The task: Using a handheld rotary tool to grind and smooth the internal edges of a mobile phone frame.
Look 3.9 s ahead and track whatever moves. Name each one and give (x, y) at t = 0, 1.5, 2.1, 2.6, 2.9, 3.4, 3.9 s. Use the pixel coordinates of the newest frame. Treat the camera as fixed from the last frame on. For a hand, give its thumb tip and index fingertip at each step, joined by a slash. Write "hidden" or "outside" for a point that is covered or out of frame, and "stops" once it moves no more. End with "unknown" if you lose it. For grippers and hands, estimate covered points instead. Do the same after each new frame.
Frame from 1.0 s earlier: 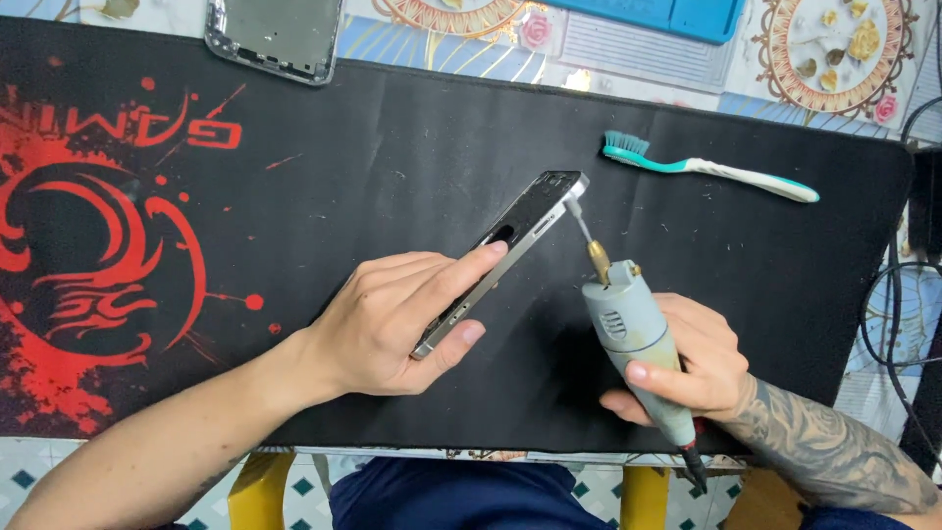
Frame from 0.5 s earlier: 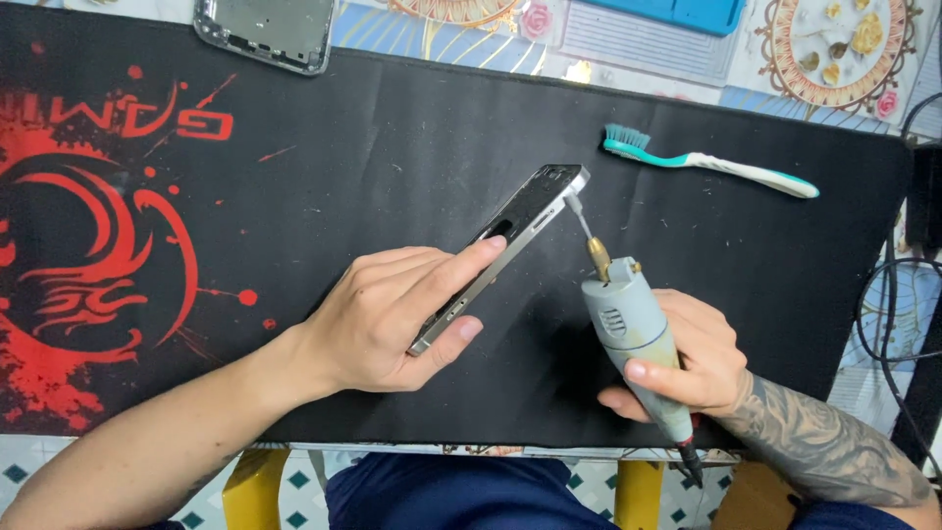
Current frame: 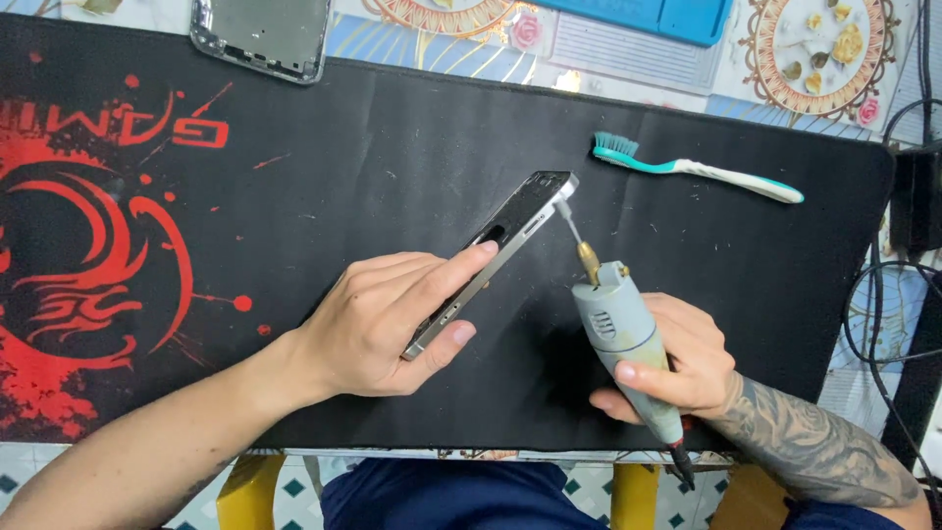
silver-edged black phone frame: (492, 264) (493, 262) (490, 260) (495, 262) (500, 263) (498, 264) (559, 290)
gray handheld rotary tool: (624, 339) (623, 338) (633, 324) (648, 360) (642, 338) (642, 333) (654, 318)
left hand: (467, 322)/(482, 250) (467, 322)/(482, 250) (466, 318)/(480, 246) (469, 323)/(484, 249) (474, 322)/(493, 260) (473, 324)/(490, 256) (535, 464)/(552, 308)
right hand: (597, 398)/(619, 367) (594, 400)/(619, 368) (606, 391)/(632, 356) (637, 424)/(658, 402) (636, 411)/(650, 372) (633, 396)/(644, 362) (632, 401)/(657, 360)

